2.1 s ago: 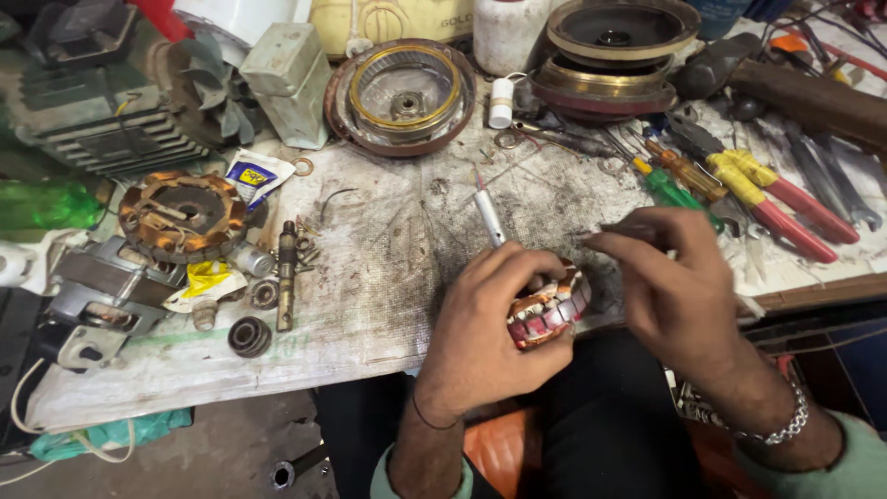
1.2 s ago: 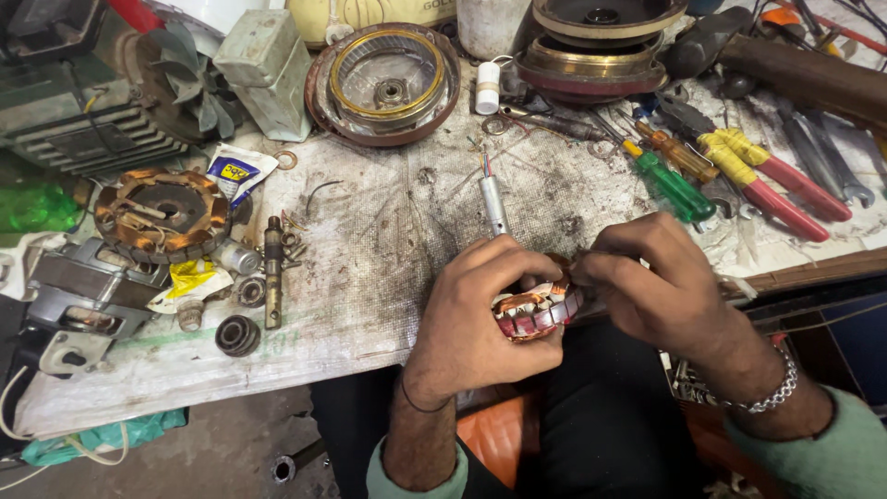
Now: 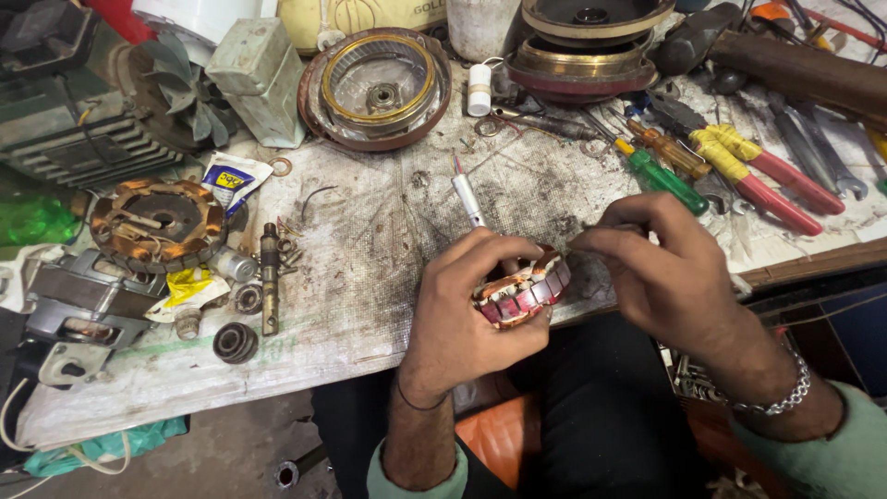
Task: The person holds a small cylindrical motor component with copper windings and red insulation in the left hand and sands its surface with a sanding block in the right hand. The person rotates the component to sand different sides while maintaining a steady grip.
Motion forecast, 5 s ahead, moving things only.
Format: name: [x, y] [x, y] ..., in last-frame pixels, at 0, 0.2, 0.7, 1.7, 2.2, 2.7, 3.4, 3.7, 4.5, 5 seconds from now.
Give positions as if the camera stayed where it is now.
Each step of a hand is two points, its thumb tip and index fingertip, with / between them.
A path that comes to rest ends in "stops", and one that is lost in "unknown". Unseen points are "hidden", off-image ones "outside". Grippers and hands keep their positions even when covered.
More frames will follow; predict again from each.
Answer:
small copper-wound stator with red core and metal shaft: [521, 288] [551, 280] [500, 271] [602, 350] [647, 384] [568, 270] [523, 235] [530, 251] [535, 259] [546, 245]
dark folded sandpaper block: [603, 233] [616, 234] [559, 241] [690, 261] [731, 278] [713, 190] [597, 177] [584, 203] [564, 266] [572, 253]
left hand: [558, 322]/[555, 260] [575, 304]/[574, 243] [516, 289]/[522, 240] [645, 394]/[647, 266] [700, 424]/[704, 294] [625, 285]/[602, 180] [567, 234]/[526, 189] [564, 246]/[532, 206] [557, 265]/[540, 225] [559, 258]/[552, 200]
right hand: [612, 255]/[589, 240] [626, 250]/[601, 232] [564, 256]/[534, 236] [695, 306]/[651, 250] [728, 322]/[690, 262] [679, 220]/[649, 157] [608, 199]/[617, 173] [592, 228]/[593, 209] [577, 293]/[566, 279] [582, 294]/[571, 277]

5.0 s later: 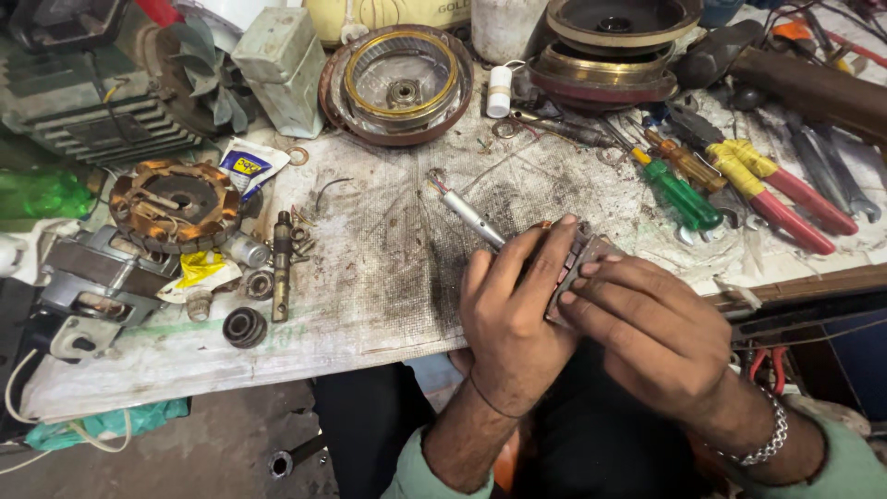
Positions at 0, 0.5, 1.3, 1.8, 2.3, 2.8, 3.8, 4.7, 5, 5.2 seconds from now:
small copper-wound stator with red core and metal shaft: [557, 263] [555, 273] [562, 290] [562, 285] [566, 291] [562, 288] [562, 278] [559, 278] [554, 276] [561, 272]
dark folded sandpaper block: [579, 272] [584, 264] [595, 258] [597, 247] [601, 246] [597, 246] [591, 243] [588, 231] [587, 236] [599, 236]
left hand: [567, 275]/[566, 226] [567, 289]/[567, 241] [575, 300]/[569, 249] [584, 290]/[572, 245] [583, 291]/[576, 251] [588, 289]/[574, 248] [580, 282]/[572, 242] [586, 274]/[569, 240] [585, 273]/[566, 232] [600, 276]/[569, 226]
right hand: [584, 308]/[576, 293] [597, 305]/[590, 290] [622, 306]/[604, 290] [622, 301]/[606, 288] [633, 287]/[615, 273] [612, 292]/[607, 280] [631, 287]/[608, 280] [629, 273]/[605, 247] [616, 261]/[605, 243] [640, 250]/[617, 228]

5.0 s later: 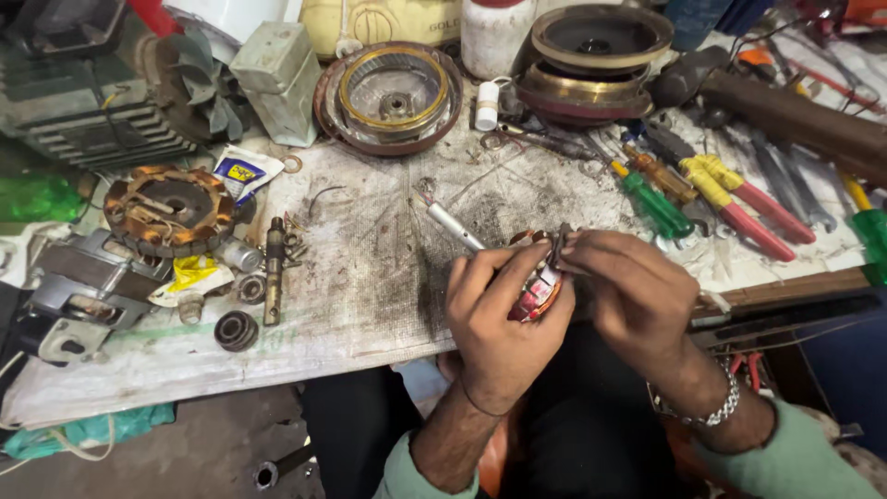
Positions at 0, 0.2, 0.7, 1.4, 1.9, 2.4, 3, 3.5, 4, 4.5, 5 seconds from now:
small copper-wound stator with red core and metal shaft: [534, 279] [540, 275] [533, 272] [535, 276] [539, 280] [548, 284] [545, 282] [547, 288] [552, 294] stops
dark folded sandpaper block: [563, 244] [573, 244] [561, 248] [566, 255] [568, 257] [577, 252] [567, 290] [565, 298] [574, 298] [575, 309] [575, 314]
left hand: [560, 276]/[543, 240] [573, 279]/[546, 235] [554, 278]/[535, 237] [551, 286]/[540, 242] [555, 287]/[544, 246] [567, 285]/[550, 249] [566, 290]/[553, 244] [561, 299]/[555, 250] [565, 303]/[555, 255] [579, 300]/[557, 258] [578, 307]/[563, 258]
right hand: [588, 266]/[577, 250] [609, 257]/[588, 237] [576, 276]/[564, 265] [580, 276]/[568, 272] [582, 288]/[577, 278] [597, 286]/[581, 272] [581, 309]/[568, 295] [596, 316]/[576, 304] [603, 327]/[584, 317] [604, 332]/[584, 327] [607, 333]/[590, 326]

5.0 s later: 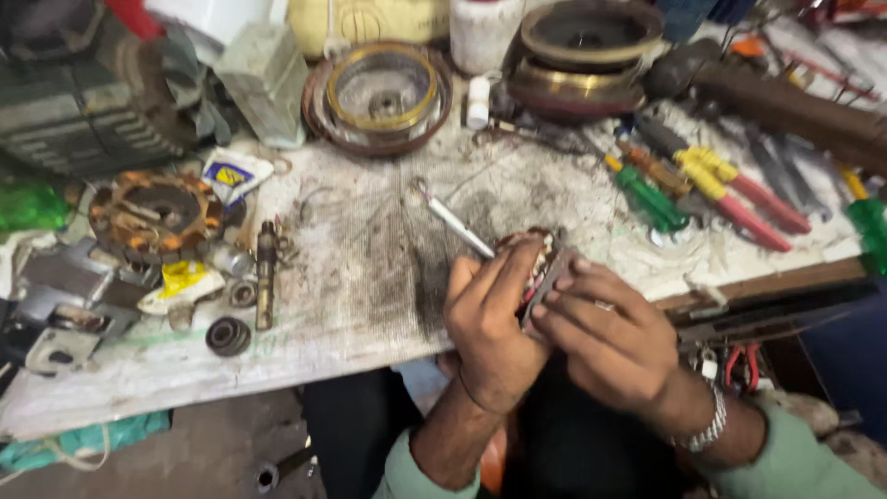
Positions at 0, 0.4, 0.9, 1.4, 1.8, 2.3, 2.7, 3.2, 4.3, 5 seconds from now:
small copper-wound stator with red core and metal shaft: [532, 270] [537, 278] [535, 284] [531, 287] [534, 288] [533, 286] [533, 271] [533, 278] [540, 288] [542, 289]
dark folded sandpaper block: [552, 284] [569, 239] [562, 248] [562, 245] [561, 255] [560, 246] [579, 239] [557, 280] [573, 256] [576, 247]
left hand: [554, 278]/[539, 237] [554, 280]/[537, 239] [558, 282]/[533, 246] [556, 280]/[532, 247] [562, 286]/[537, 252] [570, 287]/[536, 246] [569, 280]/[531, 237] [552, 291]/[533, 240] [549, 290]/[538, 245] [560, 287]/[540, 243]
right hand: [579, 299]/[563, 293] [591, 281]/[575, 270] [605, 284]/[585, 269] [603, 277]/[577, 255] [598, 274]/[575, 258] [606, 264]/[582, 239] [593, 246]/[580, 230] [574, 288]/[555, 280] [589, 280]/[582, 282] [591, 284]/[583, 279]

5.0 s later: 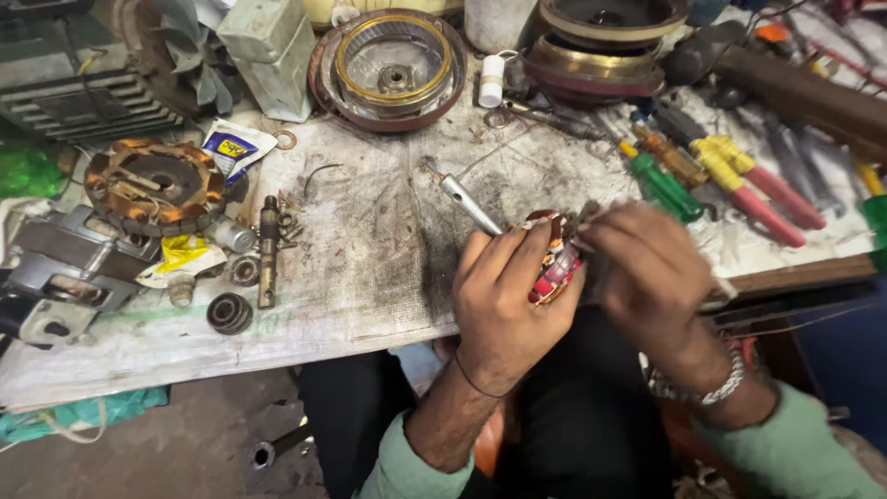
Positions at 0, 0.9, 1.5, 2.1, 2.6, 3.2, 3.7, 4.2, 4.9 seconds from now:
dark folded sandpaper block: [585, 222] [585, 237] [566, 261] [581, 229] [584, 239] [575, 253] [583, 238] [584, 223] [587, 226]
left hand: [569, 260]/[552, 216] [589, 281]/[562, 220] [549, 273]/[540, 226] [573, 263]/[554, 228] [567, 263]/[556, 226] [573, 265]/[558, 225] [577, 261]/[563, 224] stops
right hand: [597, 258]/[591, 252] [621, 254]/[608, 239] [590, 280]/[579, 272] [603, 267]/[584, 250] [611, 271]/[591, 264] [603, 271]/[583, 260] [602, 265]/[588, 247] [610, 266]/[587, 248] [601, 260]/[592, 242]

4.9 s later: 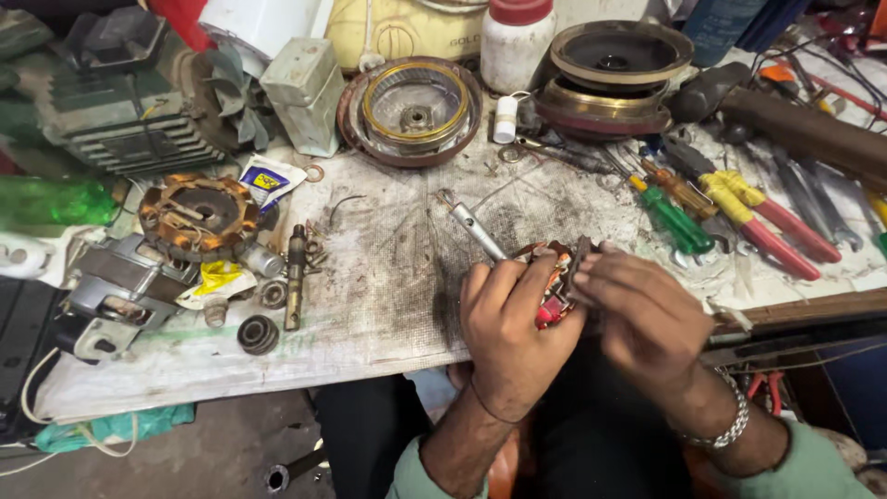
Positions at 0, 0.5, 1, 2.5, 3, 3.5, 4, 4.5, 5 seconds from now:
small copper-wound stator with red core and metal shaft: [550, 287] [555, 285] [559, 285] [565, 281] [570, 283] stops
dark folded sandpaper block: [579, 265] [583, 267] [587, 276] [592, 267] [595, 257] stops
left hand: [567, 293]/[554, 257] [572, 296]/[560, 260] [581, 294]/[565, 260] [586, 287]/[571, 254] [591, 285]/[572, 253] [592, 277]/[574, 248] stops
right hand: [595, 298]/[584, 282] [598, 303]/[586, 289] [600, 302]/[593, 289] [613, 289]/[597, 278] [617, 274]/[607, 260] [616, 269]/[607, 254] stops

